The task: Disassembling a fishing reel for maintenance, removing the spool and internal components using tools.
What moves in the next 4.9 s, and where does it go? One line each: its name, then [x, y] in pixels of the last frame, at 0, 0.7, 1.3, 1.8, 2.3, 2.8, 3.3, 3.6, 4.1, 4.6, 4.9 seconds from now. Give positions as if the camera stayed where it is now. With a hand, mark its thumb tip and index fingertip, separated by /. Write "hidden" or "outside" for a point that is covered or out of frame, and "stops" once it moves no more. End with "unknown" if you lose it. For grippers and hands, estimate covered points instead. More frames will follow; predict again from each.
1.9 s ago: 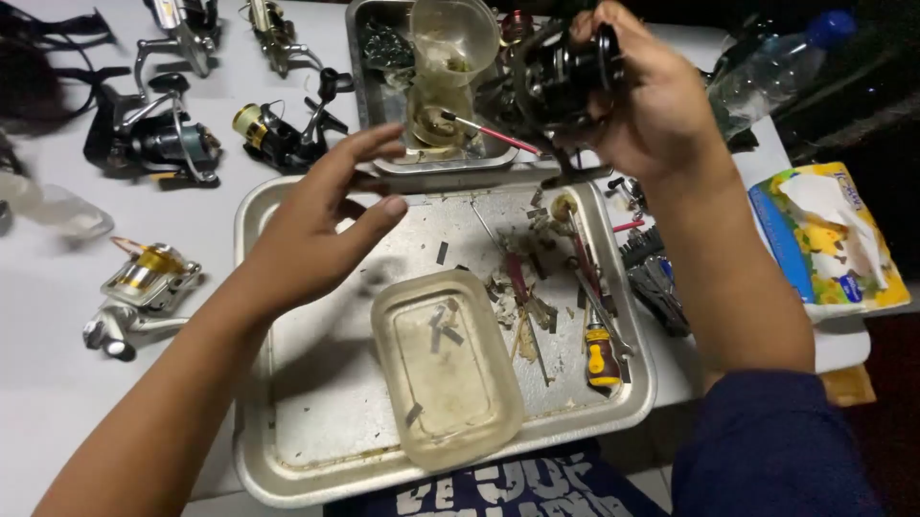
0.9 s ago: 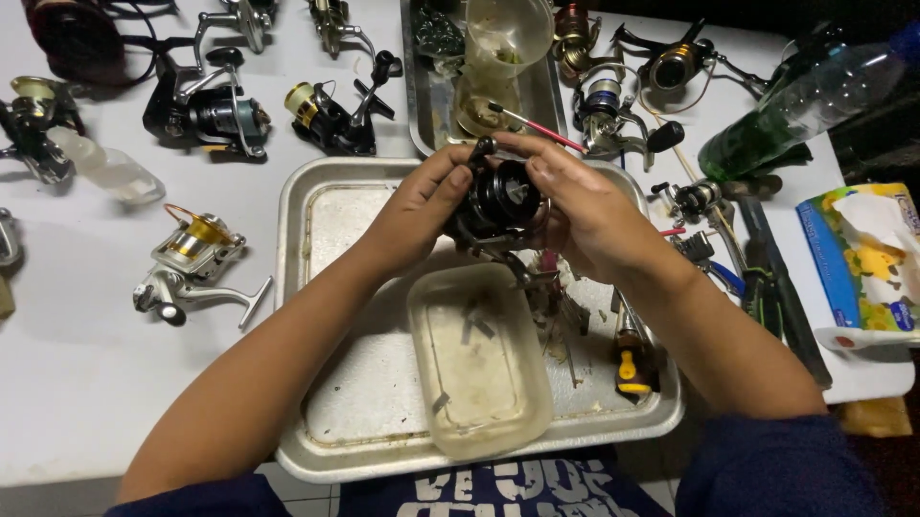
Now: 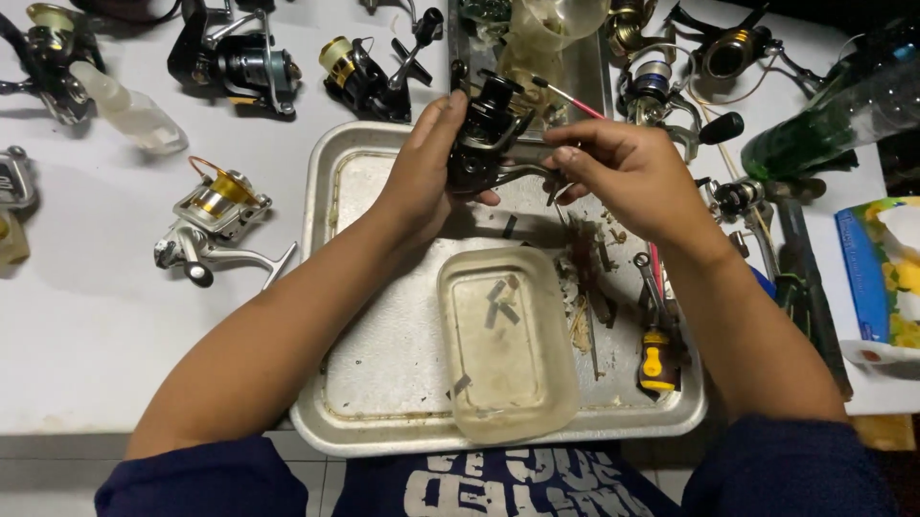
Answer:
black spinning reel body: [480, 158] [491, 159] [488, 149] [498, 183] [500, 186] [456, 126] [483, 138] [502, 138] [493, 133] [470, 147] [453, 132]
black reel spool: [493, 106] [507, 114] [510, 129] [534, 188] [540, 192] [458, 87] [486, 90] [505, 88] [488, 101] [462, 111] [472, 107]
translucent rectangular plastic container: [506, 345] [506, 345] [506, 345] [506, 345] [506, 345] [506, 345] [506, 345] [506, 345] [506, 345] [516, 340] [524, 312]
left hand: [463, 98]/[486, 106] [485, 120]/[487, 102] [523, 176]/[502, 108] [529, 227]/[532, 146] [528, 233]/[533, 154] [469, 116]/[445, 68] [492, 124]/[475, 82] [516, 115]/[493, 86] [497, 87]/[473, 70] [469, 129]/[449, 82] [476, 149]/[448, 82]
right hand: [559, 159]/[545, 137] [563, 159]/[550, 134] [565, 181]/[557, 141] [524, 231]/[541, 147] [531, 232]/[562, 164] [693, 180]/[700, 144] [718, 286]/[728, 258] [703, 307]/[716, 278] [704, 306]/[717, 273] [572, 334]/[564, 267] [576, 308]/[560, 267]

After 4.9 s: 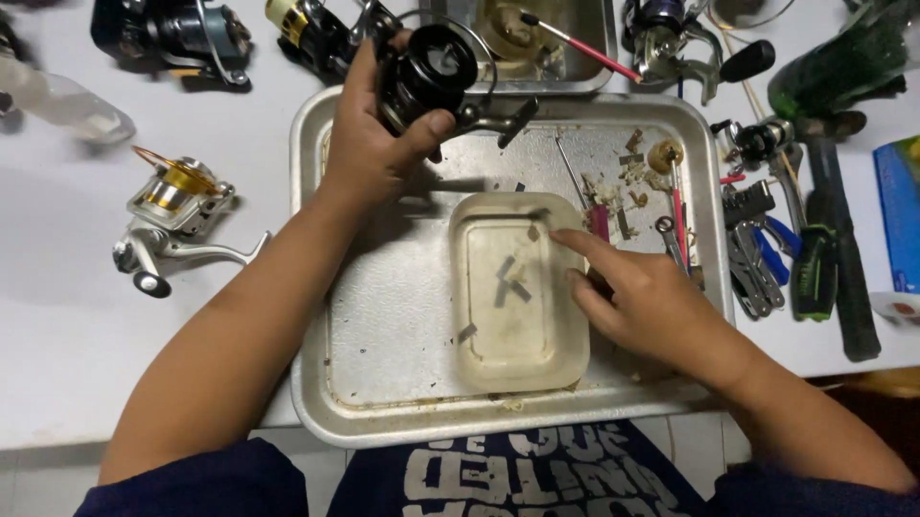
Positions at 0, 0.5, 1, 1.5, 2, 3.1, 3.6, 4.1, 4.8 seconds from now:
black spinning reel body: [420, 98] [436, 139] [438, 128] [446, 121] [444, 125] [383, 189] [378, 187] [374, 177] [374, 177]
black reel spool: [438, 65] [477, 142] [507, 112] [648, 131] [640, 160] [632, 170] [636, 166] [624, 177] [574, 244]
left hand: [446, 117]/[409, 34] [472, 188]/[454, 99] [474, 181]/[455, 91] [477, 159]/[453, 90] [481, 173]/[457, 84] [379, 230]/[385, 175] [367, 235]/[392, 166] [344, 235]/[344, 140] [579, 287]/[593, 204]
right hand: [575, 285]/[555, 242] [488, 194]/[492, 96] [497, 151]/[502, 66] [696, 117]/[672, 77] [666, 124]/[616, 126] [656, 132]/[608, 136] [664, 130]/[602, 131] [651, 143]/[606, 139] [580, 209]/[535, 198]

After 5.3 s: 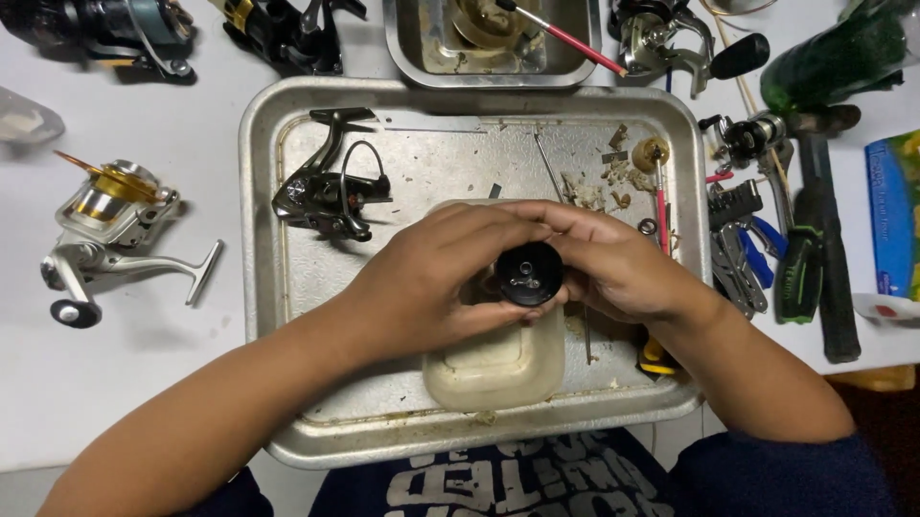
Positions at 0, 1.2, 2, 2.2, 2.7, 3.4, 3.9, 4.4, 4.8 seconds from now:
black reel spool: [528, 273] [487, 238] [495, 191] [490, 196] [505, 209] [496, 195] stops
thin wooden toothpick: [572, 316] [572, 316] [572, 316] [572, 316] [572, 316] [574, 335] [636, 256] [550, 204] [544, 205]
left hand: [538, 323]/[547, 243] [505, 278]/[519, 202] [506, 191]/[533, 155] [505, 195]/[524, 174] [522, 206]/[542, 189] [481, 193]/[531, 171] [499, 198]/[543, 163] [506, 206]/[541, 156] [522, 221]/[545, 155]
right hand: [540, 244]/[500, 211] [583, 256]/[585, 207] [727, 220]/[741, 169] [723, 223]/[716, 195] [581, 314]/[580, 301] [582, 337]/[577, 333] [660, 275]/[649, 256] [576, 200]/[577, 203] [566, 212]/[563, 206]

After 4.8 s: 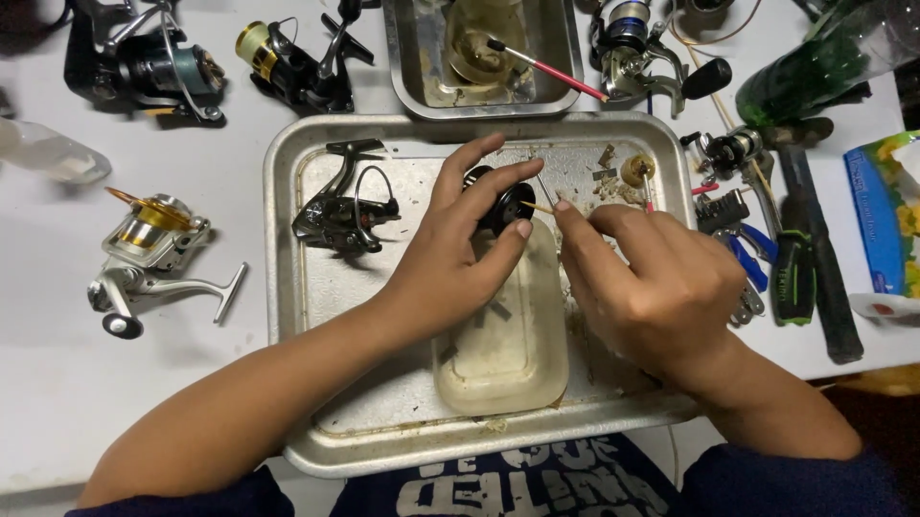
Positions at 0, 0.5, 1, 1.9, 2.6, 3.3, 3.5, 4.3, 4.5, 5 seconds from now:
black reel spool: [502, 201] [498, 200] [500, 205] [504, 215] [513, 225] [505, 218] [503, 215] [538, 172] [519, 170] [516, 166]
thin wooden toothpick: [542, 208] [539, 212] [542, 214] [588, 235] [581, 250] hidden hidden hidden hidden hidden
thin screwdriver with magenta handle: [589, 280] [589, 280] [589, 280] [589, 280] [589, 280] [589, 280] [592, 281] [585, 270] [611, 274] [673, 219]
left hand: [524, 225]/[541, 167] [530, 229]/[536, 169] [524, 218]/[542, 175] [546, 235]/[554, 224] [554, 252]/[561, 242] [522, 208]/[536, 195] [522, 211]/[530, 191] [555, 203]/[572, 142] [530, 196]/[548, 142] [529, 192]/[544, 121]
right hand: [562, 214]/[559, 209] [558, 209]/[558, 216] [564, 208]/[553, 209] [604, 246]/[595, 231] [589, 259]/[586, 237] [635, 266]/[634, 250] [578, 284]/[581, 233] [586, 293]/[577, 225] [611, 294]/[589, 261] [683, 232]/[670, 192]

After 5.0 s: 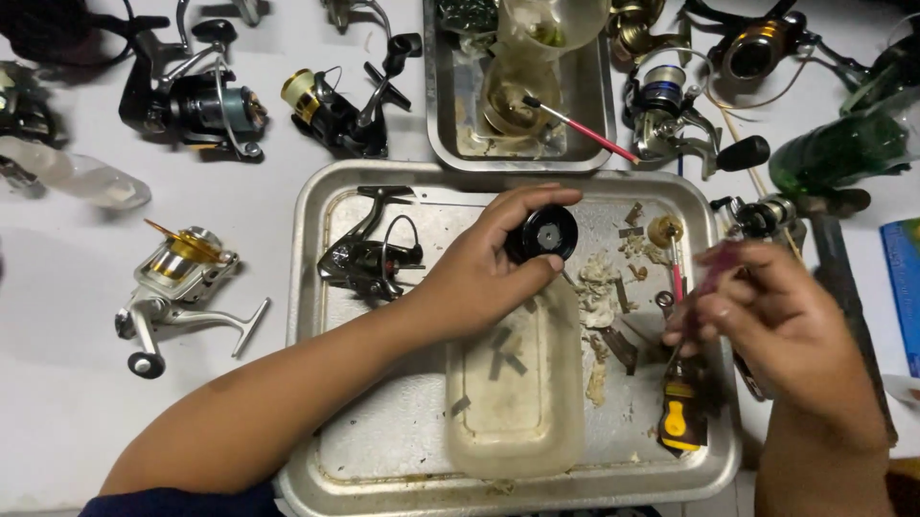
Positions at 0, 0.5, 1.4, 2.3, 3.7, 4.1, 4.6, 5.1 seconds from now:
black reel spool: [545, 236] [547, 245] [547, 252] [544, 259] [551, 267] [559, 271] [562, 277] [561, 285]
thin screwdriver with magenta handle: [701, 299] [787, 289] [730, 313] [731, 245] [770, 269] [774, 268] [768, 270] [779, 294]
left hand: [557, 263]/[576, 194] [560, 261]/[581, 214] [561, 267]/[581, 221] [558, 261]/[582, 239] [574, 269]/[594, 249] [583, 278]/[602, 254] [584, 287]/[607, 261] [579, 298]/[606, 274]
right hand: [710, 309]/[698, 266] [768, 309]/outside [696, 316]/[689, 285] [744, 236]/[789, 215] [758, 264]/[802, 241] [759, 261]/[792, 234] [751, 254]/[781, 228] [753, 278]/[813, 254]

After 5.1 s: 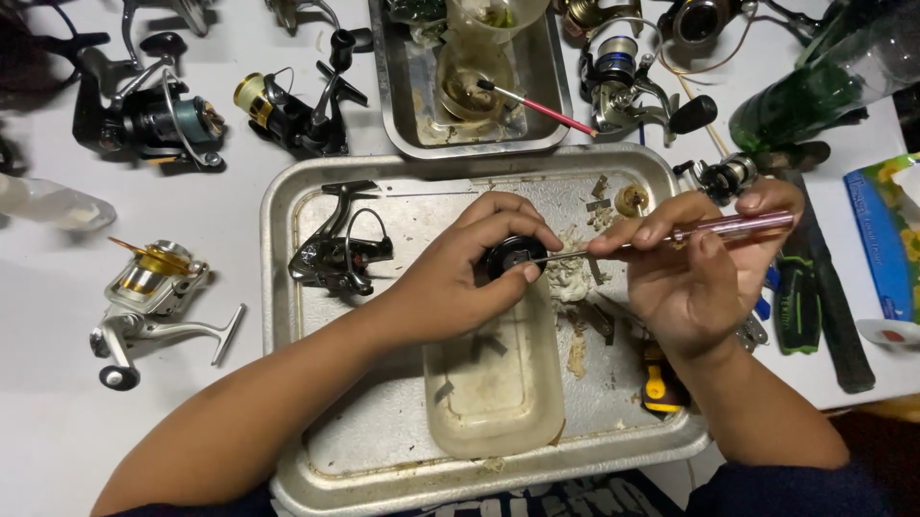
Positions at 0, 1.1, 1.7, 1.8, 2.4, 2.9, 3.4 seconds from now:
black reel spool: [515, 260] [512, 230] [512, 227] [496, 213] [468, 191] [473, 196] [480, 200]
thin screwdriver with magenta handle: [683, 236] [553, 240] [627, 199] [654, 199] [551, 309] [618, 271] [571, 306]
left hand: [532, 270]/[557, 245] [523, 269]/[546, 197] [525, 264]/[535, 200] [509, 245]/[512, 178] [473, 214]/[476, 157] [479, 217]/[480, 160] [482, 220]/[486, 159]
right hand: [695, 233]/[747, 202] [567, 248]/[549, 218] [586, 209]/[583, 216] [597, 209]/[607, 215] [535, 319]/[524, 311] [610, 291]/[603, 227] [557, 309]/[560, 250]

